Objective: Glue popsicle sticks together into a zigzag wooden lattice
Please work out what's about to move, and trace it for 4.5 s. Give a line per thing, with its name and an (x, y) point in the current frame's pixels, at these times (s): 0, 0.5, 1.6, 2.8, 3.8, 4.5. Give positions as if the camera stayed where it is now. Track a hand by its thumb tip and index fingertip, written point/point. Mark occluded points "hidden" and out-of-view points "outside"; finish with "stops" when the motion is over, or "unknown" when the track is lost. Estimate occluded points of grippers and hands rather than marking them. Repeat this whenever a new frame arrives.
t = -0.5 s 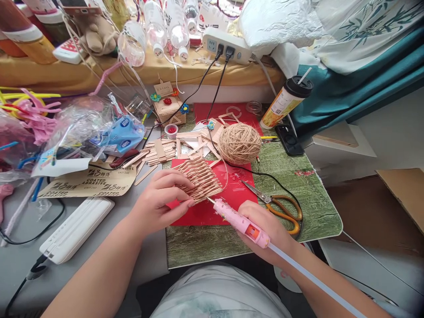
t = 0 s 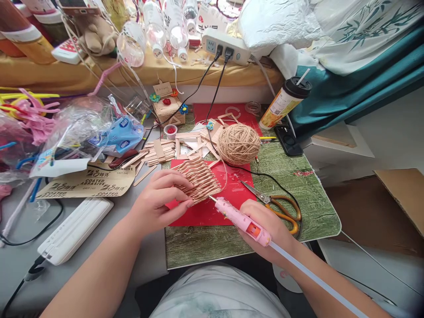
pink hot glue gun: (244, 223) (248, 221) (288, 165) stops
right hand: (238, 223)/(243, 228) (242, 221)/(247, 227) (280, 170)/(282, 169) (214, 194)/(216, 194) (213, 205)/(200, 207) (210, 209)/(201, 211)

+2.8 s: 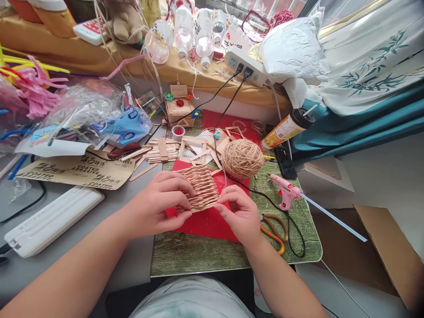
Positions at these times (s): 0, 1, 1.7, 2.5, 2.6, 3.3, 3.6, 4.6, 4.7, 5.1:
right hand: (217, 205)/(218, 205) (213, 215)/(202, 216) (209, 219)/(202, 221) unknown

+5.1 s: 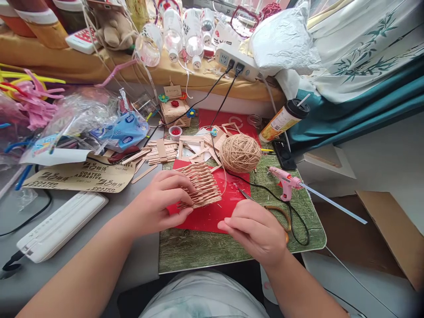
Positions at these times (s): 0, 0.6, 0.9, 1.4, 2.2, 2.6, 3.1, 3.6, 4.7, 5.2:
twine-woven popsicle stick panel: (199, 185) (199, 186) (199, 186) (199, 186) (199, 186) (199, 186) (199, 186) (198, 186) (195, 188) (189, 189)
left hand: (188, 207)/(191, 206) (187, 207)/(190, 207) (187, 207)/(190, 207) (187, 207)/(190, 208) (187, 207)/(190, 207) (187, 207)/(191, 207) (187, 207)/(190, 208) (186, 207)/(190, 207) (185, 201)/(188, 199) (177, 189)/(180, 189)
right hand: (224, 225)/(223, 227) (208, 206)/(207, 203) (213, 207)/(209, 199) (257, 193)/(246, 198) (218, 212)/(215, 208) (218, 208)/(211, 206) (229, 206)/(230, 199) (222, 202)/(218, 202) (238, 201)/(247, 201) (227, 196)/(230, 196)

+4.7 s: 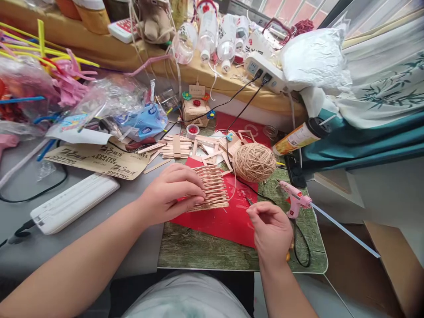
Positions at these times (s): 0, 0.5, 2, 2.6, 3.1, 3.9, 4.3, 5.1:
twine-woven popsicle stick panel: (207, 188) (202, 188) (204, 189) (204, 189) (204, 189) (198, 193) stops
left hand: (200, 199)/(204, 198) (194, 186)/(197, 186) (191, 181)/(191, 182) (191, 179)/(189, 181) (176, 163)/(173, 165) (192, 224)/(208, 175) (191, 215)/(210, 177) (190, 215)/(212, 179)
right hand: (248, 209)/(257, 210) (237, 202)/(240, 202) (242, 197)/(244, 198) (238, 202)/(242, 203) (238, 204)/(241, 199) (203, 216)/(222, 191) (199, 212)/(208, 192) (208, 211)/(202, 202)

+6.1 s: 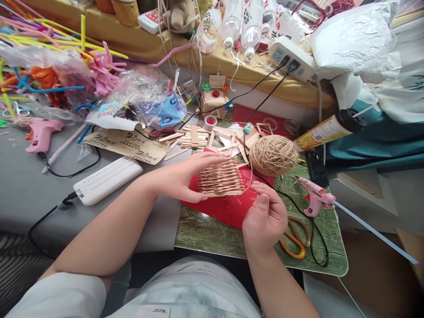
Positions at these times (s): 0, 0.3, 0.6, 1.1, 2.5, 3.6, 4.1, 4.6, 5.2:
pink hot glue gun: (316, 195) (316, 195) (316, 195) (316, 195) (320, 192) (255, 222) stops
twine-woven popsicle stick panel: (220, 176) (220, 177) (221, 175) (228, 170) stops
left hand: (206, 196)/(230, 160) (202, 201)/(227, 162) (205, 196)/(231, 166) (215, 189)/(218, 188) (220, 184)/(225, 186) (222, 185)/(226, 188) (220, 184)/(226, 188) stops
right hand: (264, 195)/(256, 195) (227, 202)/(244, 184) (232, 194)/(241, 178) (238, 193)/(246, 179) (315, 193)/(314, 194) (243, 224)/(242, 222) (239, 223)/(239, 220) (239, 222)/(241, 225) (240, 223)/(243, 226)

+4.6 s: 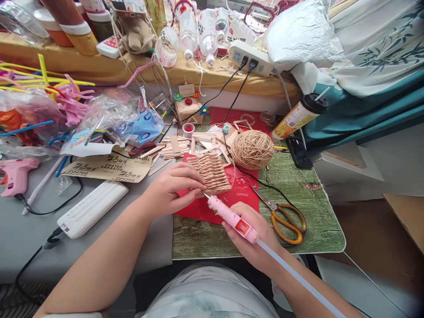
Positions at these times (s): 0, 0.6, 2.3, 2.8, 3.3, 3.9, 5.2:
pink hot glue gun: (235, 221) (236, 221) hidden hidden (300, 178) (306, 178) (306, 178)
left hand: (199, 191)/(207, 192) (199, 191)/(207, 192) (201, 200)/(211, 186) (201, 198)/(212, 192) (201, 200)/(210, 190) (201, 199)/(209, 192) (202, 196)/(211, 194)

